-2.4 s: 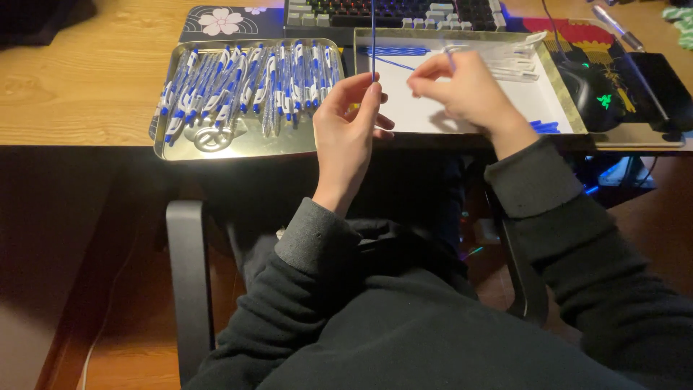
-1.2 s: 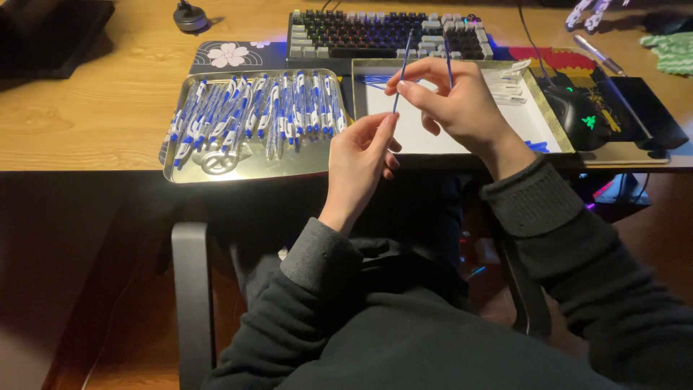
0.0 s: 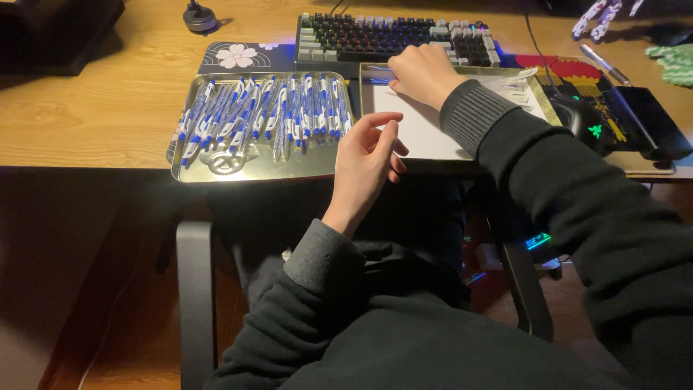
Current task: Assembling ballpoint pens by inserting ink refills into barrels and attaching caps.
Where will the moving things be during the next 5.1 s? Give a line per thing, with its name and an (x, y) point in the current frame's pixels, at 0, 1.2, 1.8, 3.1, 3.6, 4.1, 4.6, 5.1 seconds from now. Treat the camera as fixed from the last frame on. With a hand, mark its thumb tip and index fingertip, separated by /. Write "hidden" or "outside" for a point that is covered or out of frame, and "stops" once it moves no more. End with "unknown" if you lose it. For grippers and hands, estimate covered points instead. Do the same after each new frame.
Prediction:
blue ink refill: hidden (477, 112) (471, 113) (474, 115) stops
left hand: (395, 123)/(404, 117) (303, 109)/(295, 99) (296, 111)/(299, 110) outside outside outside (347, 121)/(346, 102) (284, 108)/(282, 124)
right hand: (393, 80)/(408, 80) (483, 81)/(443, 117) (475, 82)/(439, 116) (476, 84)/(442, 125) (469, 87)/(437, 125) (466, 92)/(436, 131) (479, 86)/(443, 121) (474, 90)/(439, 127)

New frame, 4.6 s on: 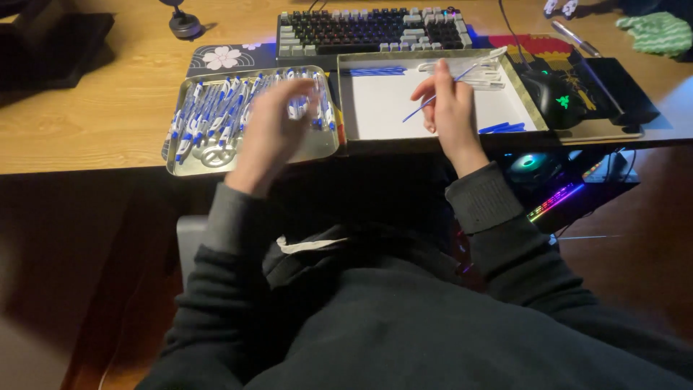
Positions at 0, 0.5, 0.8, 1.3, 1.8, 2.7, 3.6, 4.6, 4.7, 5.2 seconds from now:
blue ink refill: (440, 93) (436, 96) (438, 95) (436, 96) (434, 98) (436, 90) hidden (420, 83) (406, 91) (396, 103)
clear pen barrel with white clip: hidden (274, 98) (344, 68) (364, 97) (373, 107) (368, 104) (367, 101) (344, 94) (343, 94) (339, 109)
blue pen plunger: hidden (291, 86) (360, 36) (380, 67) (392, 79) (377, 77) (375, 76) (344, 58) (346, 57) (334, 58)
left hand: (320, 106)/(318, 89) (265, 101)/(265, 117) (330, 101)/(333, 77) (366, 120)/(363, 92) (366, 118)/(372, 102) (372, 117)/(368, 109) (371, 115)/(377, 111) (336, 95)/(353, 92) (344, 95)/(348, 89) (339, 94)/(339, 79)

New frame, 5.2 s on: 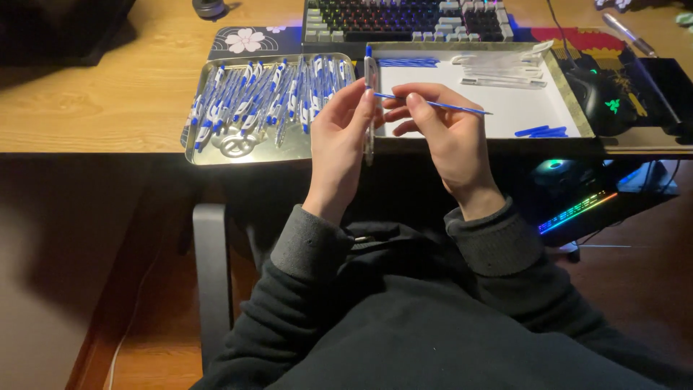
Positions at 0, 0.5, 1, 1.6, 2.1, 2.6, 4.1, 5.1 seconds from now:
blue ink refill: (433, 104) (426, 108) (441, 95) (451, 83) (507, 62) (525, 86) (504, 56) (536, 48)
clear pen barrel with white clip: (369, 106) (383, 116) (386, 114) (398, 122) (409, 121) (407, 116) (410, 79) (478, 58)
blue pen plunger: (368, 51) (351, 67) (373, 80) (407, 85) (436, 88) hidden hidden (544, 126)
blue ink refill: hidden hidden hidden hidden hidden hidden (402, 83) (423, 76)
left hand: (372, 91)/(372, 73) (378, 99)/(368, 86) (398, 112)/(389, 98) (409, 134)/(393, 123) (413, 135)/(408, 128) (409, 131)/(407, 125) (358, 105)/(365, 91) (398, 126)/(410, 125)
right hand: (411, 94)/(395, 90) (402, 100)/(391, 94) (417, 92)/(399, 93) (408, 97)/(406, 92) (459, 69)/(449, 67) (525, 100)/(524, 98) (437, 78)/(426, 68) outside

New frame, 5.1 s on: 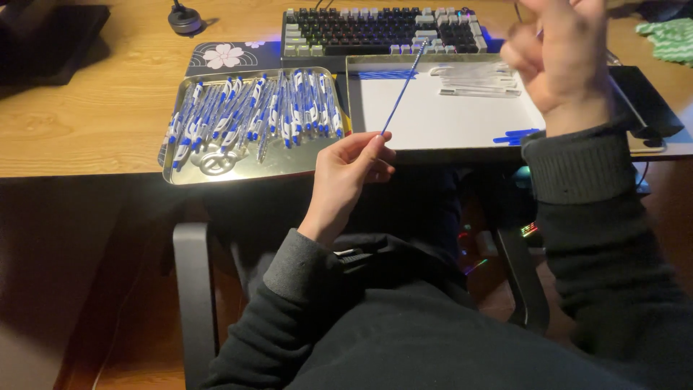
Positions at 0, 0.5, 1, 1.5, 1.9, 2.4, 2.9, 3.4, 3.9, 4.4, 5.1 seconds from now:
blue ink refill: (510, 61) (521, 57) (493, 64) (486, 66) (486, 68) (482, 73) (497, 60) (454, 67) (444, 57) (450, 53) (438, 69)
clear pen barrel with white clip: (458, 70) (486, 62) (481, 78) (472, 79) (475, 84) (472, 85) (477, 80) stops
blue ink refill: (403, 90) (399, 88) (397, 83) (396, 84) (395, 81) (395, 83) (396, 85) (403, 91) (401, 88) (403, 94) (397, 118)
left hand: (381, 139)/(392, 137) (378, 137)/(388, 135) (376, 136)/(386, 134) (375, 135)/(385, 134) (374, 135)/(383, 135) (374, 137)/(384, 135) (374, 138)/(384, 136) (379, 140)/(390, 138) (380, 140)/(390, 138) (385, 146)/(393, 144) (403, 157)/(403, 161)
right hand: outside/(529, 4) (484, 77)/(489, 65) (486, 83)/(486, 83) (480, 80)/(478, 80) (483, 85)/(482, 86) (484, 84)/(483, 80) (483, 68)/(479, 71) (421, 93)/(401, 81) (405, 77)/(409, 71) (405, 73)/(409, 86) (407, 75)/(397, 91)

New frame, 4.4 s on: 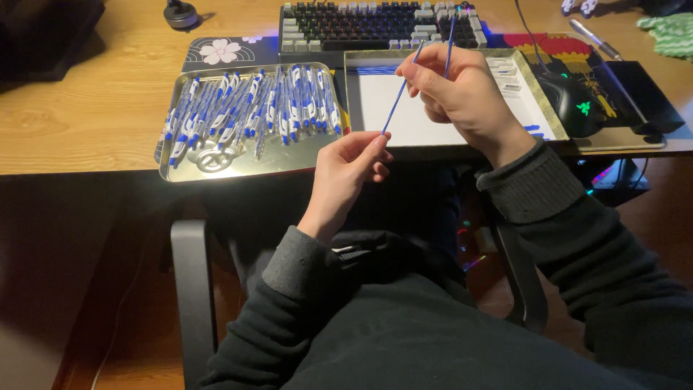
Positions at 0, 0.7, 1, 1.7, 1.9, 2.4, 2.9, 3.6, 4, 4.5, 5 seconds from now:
blue ink refill: (449, 47) (437, 63) (433, 70) (396, 91) (415, 70) (427, 56) hidden hidden hidden (613, 63) hidden
blue ink refill: (402, 89) (396, 113) (392, 108) (371, 95) (376, 96) (380, 101) (398, 74) (363, 64) hidden hidden hidden
left hand: (384, 141)/(392, 139) (402, 153)/(403, 157) (393, 152)/(393, 152) (378, 140)/(382, 137) (382, 141)/(386, 137) (384, 143)/(391, 139) (383, 137)/(392, 147) (381, 141)/(393, 148) (333, 112)/(346, 114) (321, 107)/(334, 109) (336, 114)/(350, 118)
right hand: (404, 67)/(409, 81) (407, 70)/(396, 85) (411, 69)/(404, 74) (380, 114)/(377, 117) (390, 90)/(376, 94) (385, 78)/(377, 82) (387, 59)/(386, 63) (372, 63)/(378, 65) (437, 36)/(442, 54) (609, 72)/(604, 71) (535, 83)/(547, 63)

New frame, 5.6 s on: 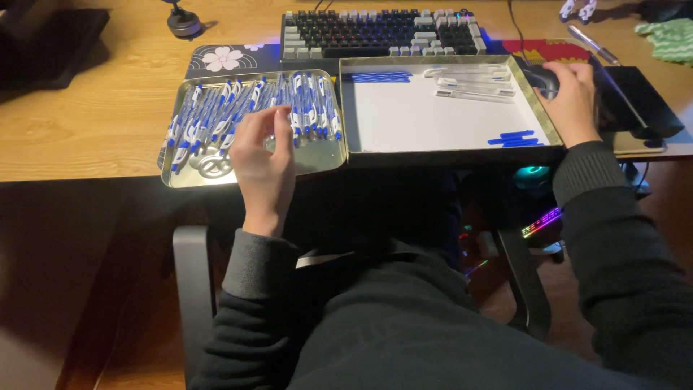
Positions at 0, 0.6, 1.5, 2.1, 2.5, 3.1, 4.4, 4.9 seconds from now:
blue and white ballpoint pen: hidden hidden hidden hidden (257, 123) (251, 121) (274, 104) (286, 125)
left hand: (283, 115)/(292, 113) (297, 139)/(294, 134) (262, 144)/(257, 131) (269, 144)/(256, 141) (262, 131)/(257, 126) (230, 96)/(238, 103) (262, 103)/(275, 107) (278, 106)/(279, 101)
right hand: (534, 93)/(544, 68) (529, 88)/(536, 63) (544, 94)/(551, 69) (544, 92)/(552, 69) (542, 93)/(550, 69) (542, 93)/(554, 69) (542, 92)/(560, 60) (543, 92)/(557, 63)

